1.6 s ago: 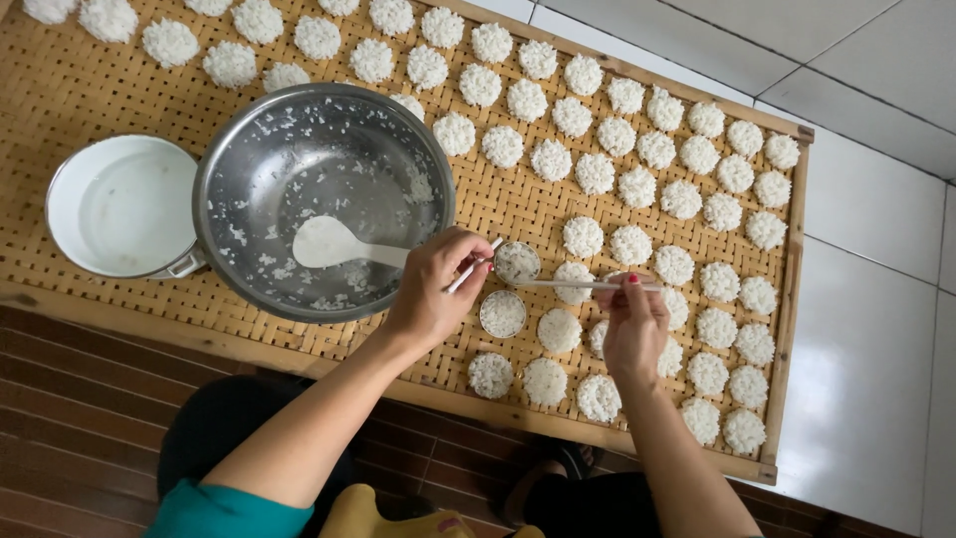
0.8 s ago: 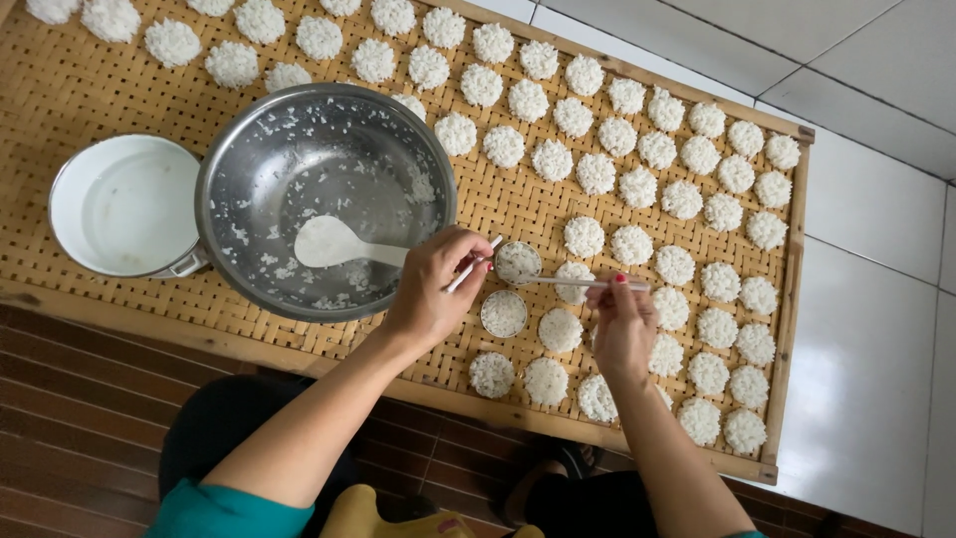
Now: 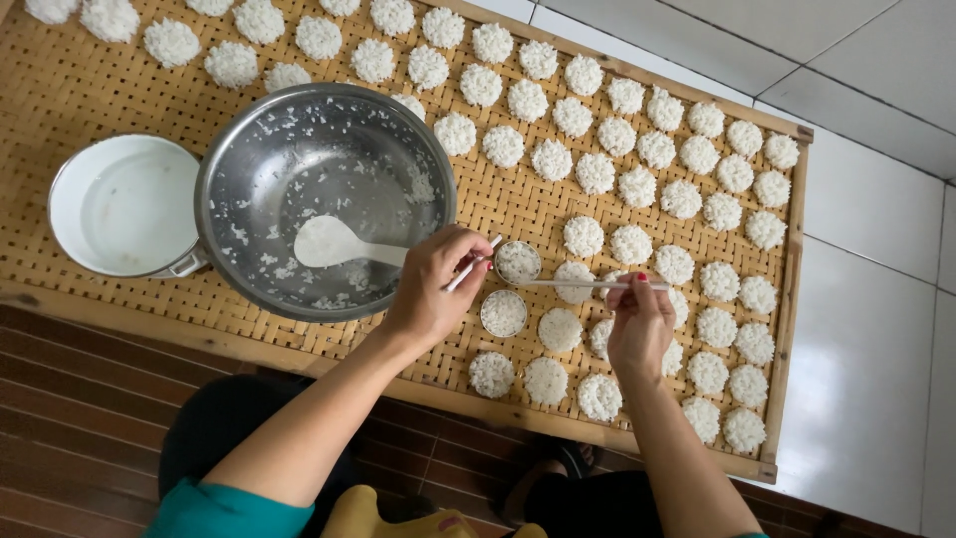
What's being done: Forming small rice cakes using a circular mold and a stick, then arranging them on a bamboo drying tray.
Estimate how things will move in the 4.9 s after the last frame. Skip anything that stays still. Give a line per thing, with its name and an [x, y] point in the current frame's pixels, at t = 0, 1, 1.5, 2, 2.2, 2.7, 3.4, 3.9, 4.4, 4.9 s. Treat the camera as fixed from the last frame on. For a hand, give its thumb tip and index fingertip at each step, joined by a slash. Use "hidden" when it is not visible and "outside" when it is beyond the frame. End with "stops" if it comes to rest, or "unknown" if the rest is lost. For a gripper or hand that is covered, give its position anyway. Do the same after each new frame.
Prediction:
thin white stick: [595, 284] [604, 280] [595, 279] [582, 281] [581, 275] [580, 272] [582, 268] [587, 270] [577, 271] [585, 276]
right hand: [645, 279]/[630, 280] [653, 275]/[637, 275] [643, 274]/[622, 274] [624, 274]/[603, 275] [626, 273]/[606, 272] [623, 271]/[603, 269] [626, 271]/[607, 267] [631, 270]/[614, 267] [618, 270]/[599, 268] [634, 272]/[614, 271]

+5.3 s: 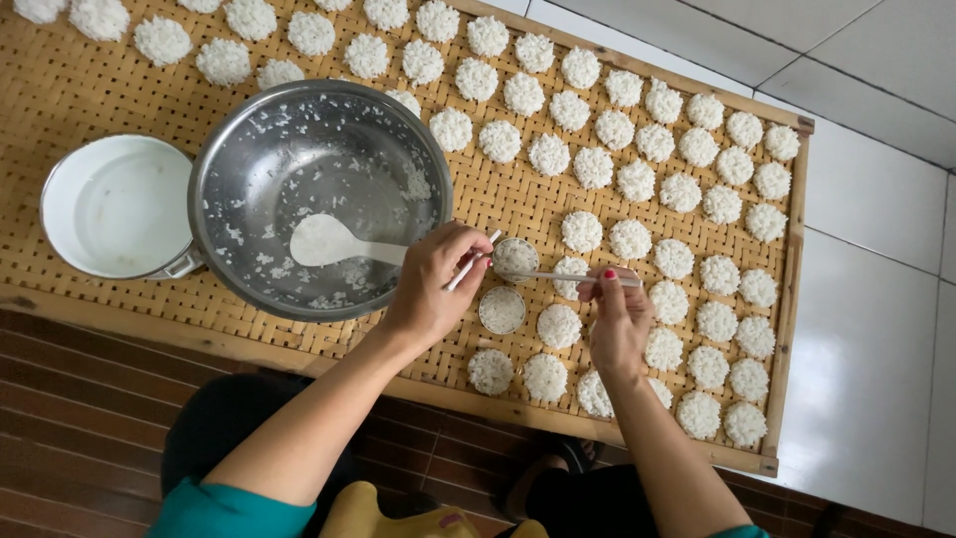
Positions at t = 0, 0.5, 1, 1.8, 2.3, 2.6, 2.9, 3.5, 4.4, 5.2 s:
thin white stick: [572, 278] [577, 270] [599, 280] [596, 272] [590, 275] [602, 274] [606, 268] [599, 270] [582, 268] [571, 273]
right hand: [613, 271]/[593, 271] [618, 266]/[597, 265] [648, 270]/[628, 273] [639, 265]/[620, 269] [637, 267]/[618, 268] [645, 268]/[625, 270] [652, 266]/[631, 266] [642, 267]/[616, 270] [621, 266]/[596, 266] [617, 271]/[593, 270]

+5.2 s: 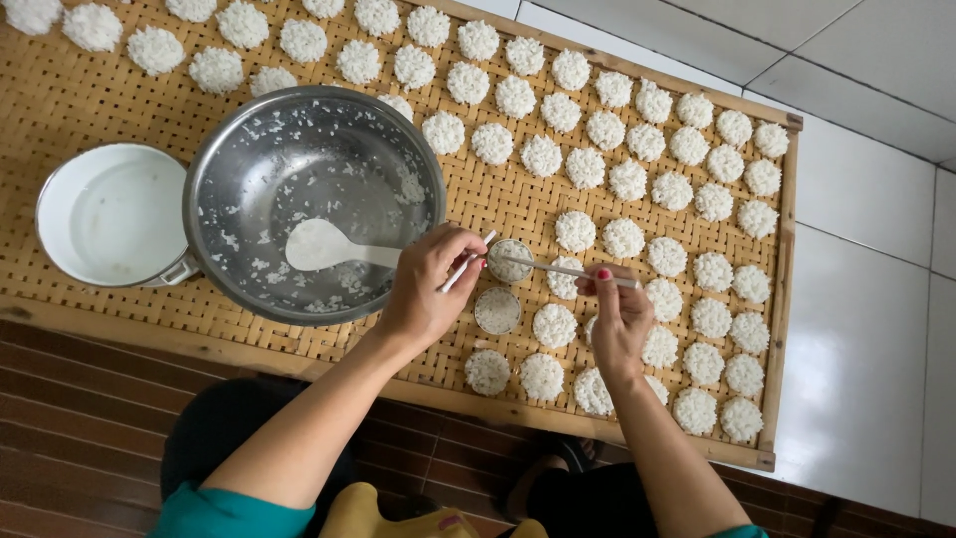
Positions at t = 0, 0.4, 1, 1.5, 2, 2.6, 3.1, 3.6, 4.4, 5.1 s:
thin white stick: [565, 271] [568, 273] [558, 272] [570, 281] [623, 268] [623, 264] [627, 270] [615, 270] [639, 286] [646, 292]
right hand: [610, 268]/[587, 267] [616, 270]/[592, 269] [596, 271]/[575, 270] [610, 274]/[587, 278] [658, 267]/[633, 268] [657, 262]/[634, 263] [647, 262]/[625, 265] [641, 266]/[624, 270] [659, 278]/[642, 286] [674, 281]/[654, 289]

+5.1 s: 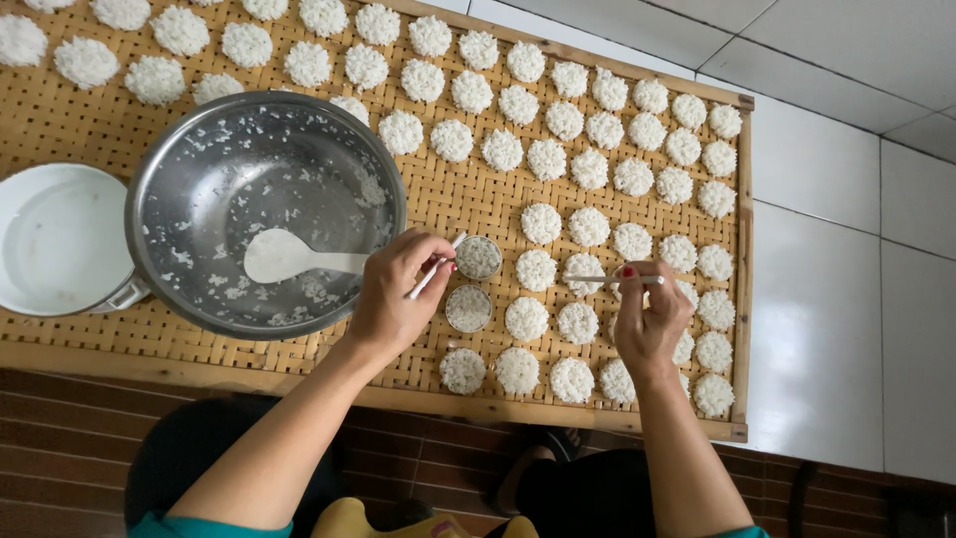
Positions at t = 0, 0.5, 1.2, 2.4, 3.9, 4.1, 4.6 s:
thin white stick: [612, 278] [632, 291] [626, 292] [608, 265] [578, 239] [587, 231] [581, 222]
right hand: [639, 265]/[620, 274] [647, 275]/[630, 285] [653, 280]/[632, 289] [622, 257]/[604, 264] [601, 236]/[583, 238] [613, 232]/[597, 230] [602, 229]/[588, 221]

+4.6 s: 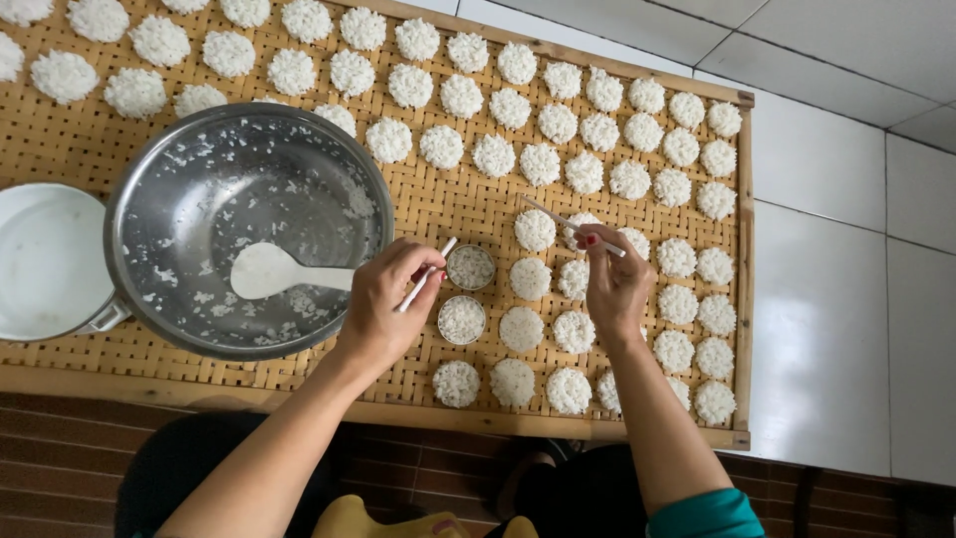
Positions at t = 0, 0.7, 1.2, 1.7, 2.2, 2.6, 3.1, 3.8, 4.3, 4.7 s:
thin white stick: [574, 226] [636, 242] [619, 253] [614, 244] [630, 247] [641, 240] [655, 241] [634, 253] [642, 250] [644, 255]
right hand: [595, 233]/[582, 225] [682, 238]/[657, 240] [646, 244]/[626, 250] [636, 240]/[620, 239] [666, 241]/[644, 244] [657, 236]/[641, 237] [678, 237]/[655, 238] [640, 248]/[631, 251] [654, 248]/[639, 250] [660, 250]/[646, 254]

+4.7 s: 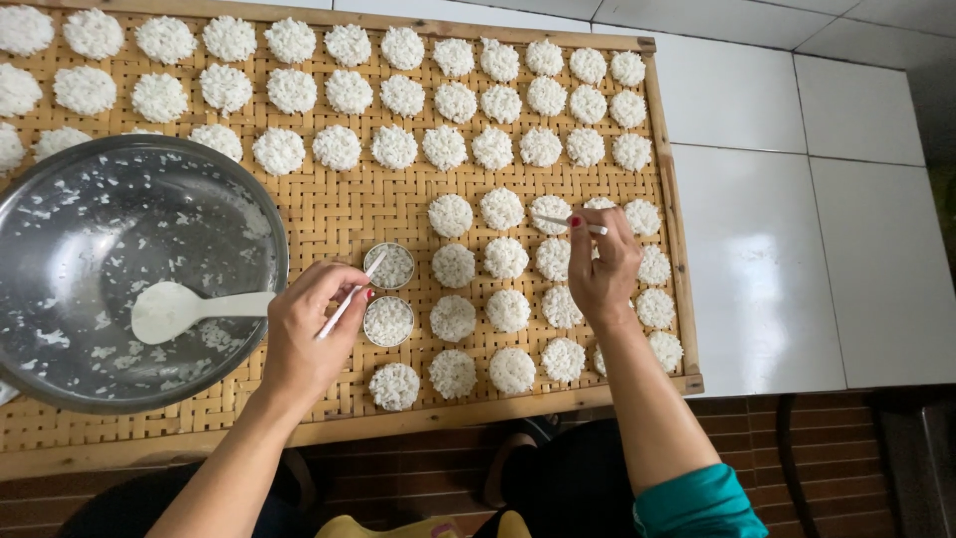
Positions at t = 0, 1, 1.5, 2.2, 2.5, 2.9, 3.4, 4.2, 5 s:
thin white stick: [569, 223] [567, 225] [573, 230] [576, 221] [573, 219] [572, 216] [583, 212] [607, 219] [610, 234]
right hand: [583, 215]/[571, 221] [576, 220]/[564, 223] [591, 222]/[576, 228] [596, 214]/[579, 217] [586, 214]/[574, 217] [582, 211]/[572, 214] [604, 206]/[587, 209] [617, 211]/[605, 216] [622, 219]/[610, 229]

